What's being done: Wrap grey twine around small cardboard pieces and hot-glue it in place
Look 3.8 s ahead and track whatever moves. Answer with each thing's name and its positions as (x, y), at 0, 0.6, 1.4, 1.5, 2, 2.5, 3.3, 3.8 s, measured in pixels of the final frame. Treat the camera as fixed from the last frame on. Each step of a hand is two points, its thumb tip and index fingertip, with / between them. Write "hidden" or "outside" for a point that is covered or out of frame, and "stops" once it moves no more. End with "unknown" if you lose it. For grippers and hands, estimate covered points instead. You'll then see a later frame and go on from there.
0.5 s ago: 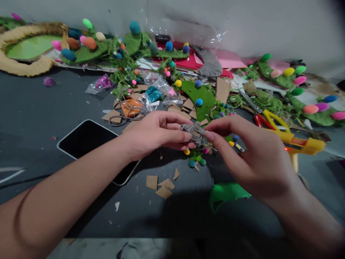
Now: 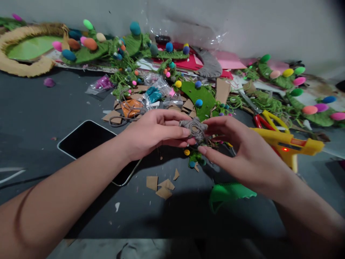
left hand: (191, 132)/(192, 123) (192, 133)/(193, 125) (199, 141)/(199, 131) (199, 140)/(199, 131) (196, 138)/(198, 129) (196, 138)/(197, 127) (195, 136)/(196, 127) (198, 135)/(199, 125)
right hand: (201, 147)/(204, 125) (208, 134)/(202, 135) (205, 135)/(203, 137) (205, 137)/(201, 137) (215, 146)/(198, 136) (211, 149)/(195, 139) (209, 148)/(195, 135) (215, 143)/(198, 130)

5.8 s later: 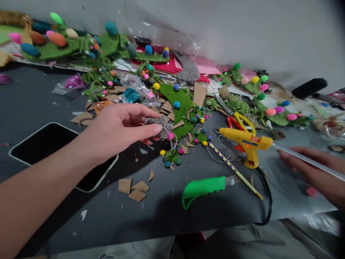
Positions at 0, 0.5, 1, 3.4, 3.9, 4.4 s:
grey twine-wrapped cardboard piece: (161, 128) (159, 125) (155, 117) (173, 102) (159, 121) (160, 127)
red and yellow handled scissors: (231, 117) (232, 117) (262, 107) hidden (228, 116) (228, 116)
left hand: (163, 127)/(160, 122) (162, 124)/(157, 119) (154, 120)/(155, 116) (174, 105)/(174, 99) (159, 120)/(160, 115) (158, 126)/(160, 120)
right hand: (277, 150)/(276, 146) (245, 126)/(241, 122) (264, 117)/(269, 108) unknown

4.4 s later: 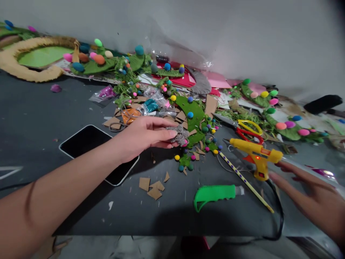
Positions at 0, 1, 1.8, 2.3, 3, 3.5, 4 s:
grey twine-wrapped cardboard piece: (179, 135) (187, 148) stops
yellow hot glue gun: (259, 154) (246, 168) (240, 167) (241, 167) (242, 180) (239, 188) (240, 185)
left hand: (178, 133)/(179, 128) (186, 145)/(186, 142) (187, 149)/(187, 143) (188, 149)/(186, 144) (188, 149)/(186, 144) (184, 146)/(186, 144) (186, 147)/(187, 144)

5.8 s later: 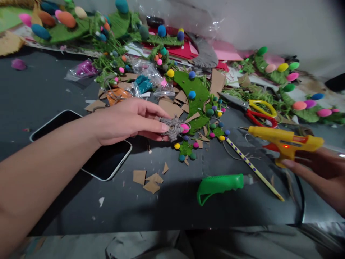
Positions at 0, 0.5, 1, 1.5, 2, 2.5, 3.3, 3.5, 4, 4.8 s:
left hand: (170, 129)/(172, 122) (175, 135)/(178, 126) (173, 131)/(179, 125) (175, 131)/(180, 125) (178, 131)/(182, 125) (178, 132)/(184, 125) (177, 134)/(182, 127) (177, 133)/(182, 127) (178, 134)/(182, 127) (179, 130)/(180, 127)

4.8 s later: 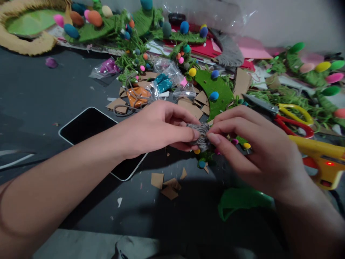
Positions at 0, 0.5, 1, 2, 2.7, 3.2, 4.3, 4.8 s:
left hand: (204, 135)/(205, 131) (203, 134)/(208, 131) (201, 134)/(205, 130) (204, 137)/(207, 132) (204, 143)/(202, 130) (205, 135)/(203, 130) (203, 140)/(205, 129) (204, 132)/(203, 128)
right hand: (213, 139)/(213, 139) (208, 133)/(207, 134) (222, 140)/(201, 140) (211, 141)/(208, 139) (211, 139)/(210, 140) (215, 140)/(207, 139) (213, 136)/(208, 138) (212, 139)/(206, 138)

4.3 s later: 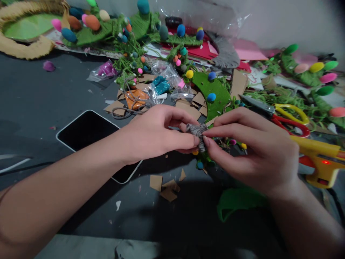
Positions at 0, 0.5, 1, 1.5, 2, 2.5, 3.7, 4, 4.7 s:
left hand: (200, 141)/(202, 130) (201, 134)/(200, 129) (201, 131)/(201, 128) (199, 130)/(201, 127) (198, 130)/(202, 128) (197, 129)/(201, 126) (199, 128)/(201, 125) (200, 131)/(205, 125) (202, 123)/(210, 129)
right hand: (210, 137)/(205, 139) (210, 140)/(203, 139) (212, 146)/(201, 138) (215, 144)/(205, 130) (216, 139)/(206, 126) (211, 145)/(199, 129) (212, 142)/(200, 125) (210, 130)/(207, 122) (199, 136)/(203, 126)

